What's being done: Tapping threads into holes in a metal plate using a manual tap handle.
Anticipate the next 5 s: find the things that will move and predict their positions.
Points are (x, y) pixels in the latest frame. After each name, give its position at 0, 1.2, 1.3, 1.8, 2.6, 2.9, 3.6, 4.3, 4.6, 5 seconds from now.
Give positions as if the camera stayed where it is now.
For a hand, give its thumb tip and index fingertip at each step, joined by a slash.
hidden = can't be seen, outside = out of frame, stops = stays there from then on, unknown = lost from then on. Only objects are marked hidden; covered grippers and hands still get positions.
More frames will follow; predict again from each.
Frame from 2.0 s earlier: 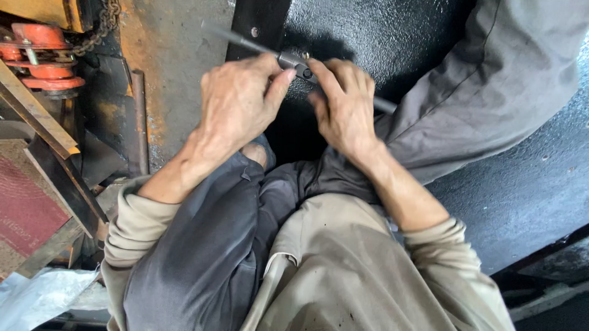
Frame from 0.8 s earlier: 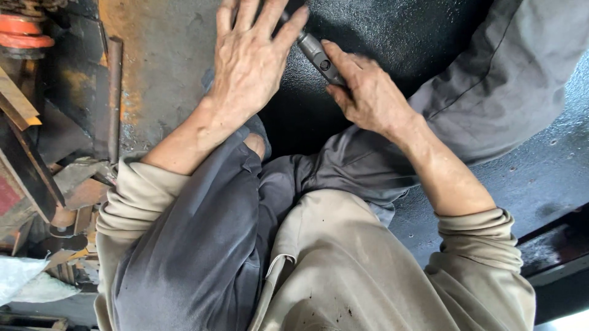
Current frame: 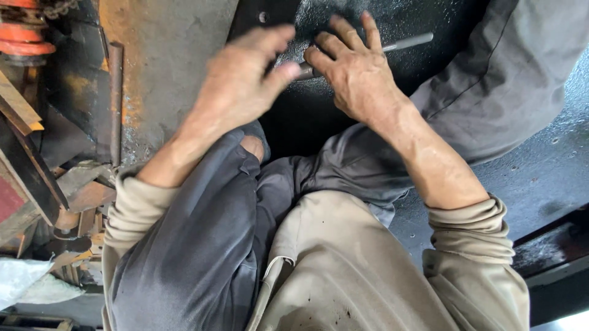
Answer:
steel tap wrench: (318, 68) (415, 77) (396, 77) (354, 88) (342, 119) (317, 127) (313, 151) (332, 113) (363, 109) outside
small threading tap bit: hidden (314, 99) (319, 88) (335, 96) hidden hidden hidden hidden hidden hidden
left hand: (291, 59)/(288, 25) (308, 106)/(322, 98) (303, 97)/(317, 89) (343, 101)/(337, 95) (346, 120)/(348, 109) (330, 122)/(328, 124) (330, 158)/(323, 153) (316, 84)/(332, 101) (369, 77)/(370, 99) outside
right hand: (337, 72)/(311, 53) (408, 89)/(408, 65) (410, 87)/(388, 75) (376, 78)/(342, 76) (354, 134)/(347, 100) (335, 160)/(326, 158) (324, 174)/(312, 195) (393, 184)/(380, 154) (456, 207)/(481, 199) (387, 219)/(418, 213)

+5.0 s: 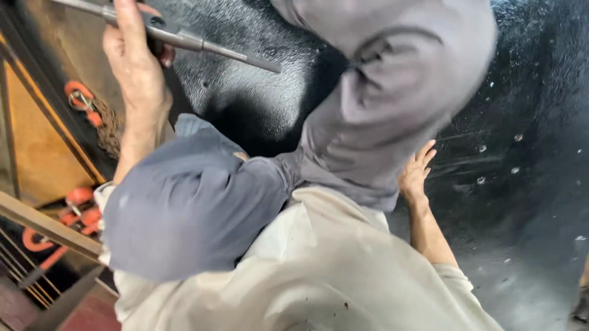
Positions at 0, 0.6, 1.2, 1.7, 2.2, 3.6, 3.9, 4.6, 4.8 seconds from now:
steel tap wrench: (152, 26) (401, 80) (379, 78) (389, 9) (384, 11) (376, 15) (376, 27) (371, 14) (365, 3)
left hand: (118, 1)/(153, 19) (429, 64)/(392, 66) (384, 72)/(381, 54) (321, 34)/(319, 34) (350, 37)/(340, 29) (368, 25)/(378, 5) (372, 32)/(387, 17) outside (360, 3)/outside
right hand: (390, 166)/(409, 142) (452, 98)/(463, 69) (363, 86)/(365, 86) (381, 10)/(390, 14) (380, 22)/(388, 9) unknown

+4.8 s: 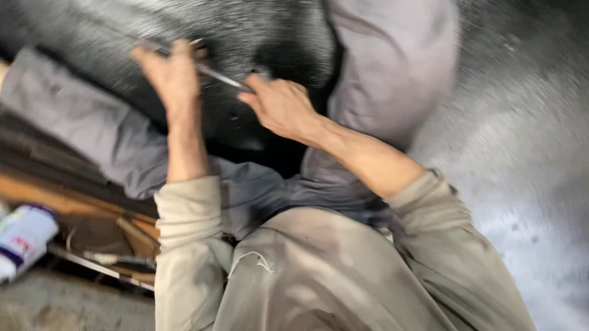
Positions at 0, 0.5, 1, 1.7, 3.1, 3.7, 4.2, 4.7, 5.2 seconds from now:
steel tap wrench: (170, 55) (182, 41) (184, 54) (189, 52) (188, 50) (186, 47) (182, 49) (173, 68) (188, 55)
left hand: (179, 41)/(152, 35) (194, 49)/(184, 26) (188, 61)/(178, 17) (192, 55)/(184, 25) (196, 57)/(204, 26) (191, 41)/(172, 33) (188, 57)/(175, 22) (259, 24)/(242, 11) (164, 88)/(155, 81)
right hand: (240, 96)/(253, 91) (242, 121)/(239, 104) (241, 42)/(228, 24) (230, 47)/(214, 11) (221, 36)/(222, 22) (214, 86)/(223, 70) (227, 63)/(234, 50) (231, 156)/(229, 142) outside

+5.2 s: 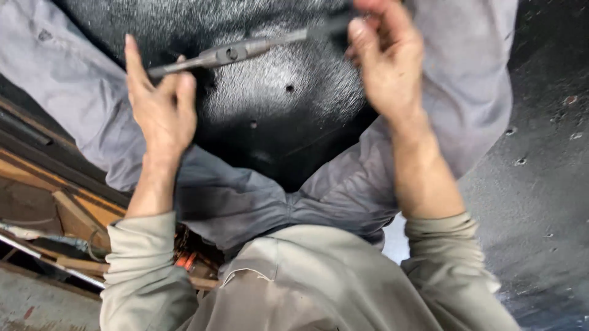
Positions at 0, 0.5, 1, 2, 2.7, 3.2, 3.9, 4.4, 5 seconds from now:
steel tap wrench: (231, 54) (232, 51) (232, 54) (234, 60) (230, 58) (228, 59) (241, 65) (234, 63) (240, 62)
left hand: (195, 81)/(186, 71) (308, 118)/(291, 98) unknown
right hand: (351, 30)/(353, 13) (377, 5)/outside (373, 10)/(377, 1) (396, 20)/outside (391, 9)/outside (294, 81)/(300, 44) (365, 35)/(359, 13) (360, 36)/(354, 23) (323, 63)/(324, 36)

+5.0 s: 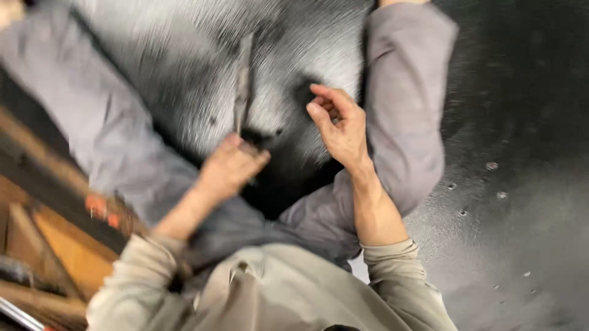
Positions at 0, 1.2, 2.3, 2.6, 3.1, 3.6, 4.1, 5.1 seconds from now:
steel tap wrench: (242, 99) hidden (232, 92) (228, 88) (229, 90) (231, 92) (232, 93) (235, 95)
right hand: (310, 106)/(313, 88) (375, 57)/(382, 44) (408, 73)/(403, 65) (406, 71)/(401, 64) (408, 77)/(401, 70) (403, 74)/(395, 68) (398, 74)/(390, 73) (389, 76)/(378, 74)

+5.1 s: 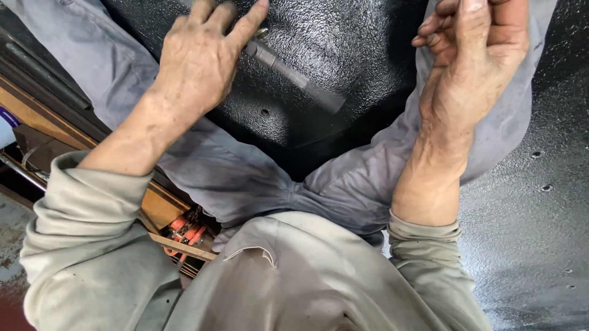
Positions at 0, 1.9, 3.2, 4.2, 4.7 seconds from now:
steel tap wrench: (250, 48) (204, 84) (220, 74) (212, 87) (212, 90)
left hand: (232, 53)/(262, 2) (221, 86)/(204, 73) (228, 85)/(216, 58) (231, 79)/(209, 71) (221, 96)/(222, 64)
right hand: outside (244, 84)/(243, 62) (230, 53)/(241, 44) (240, 121)/(247, 111) (260, 77)/(245, 61)

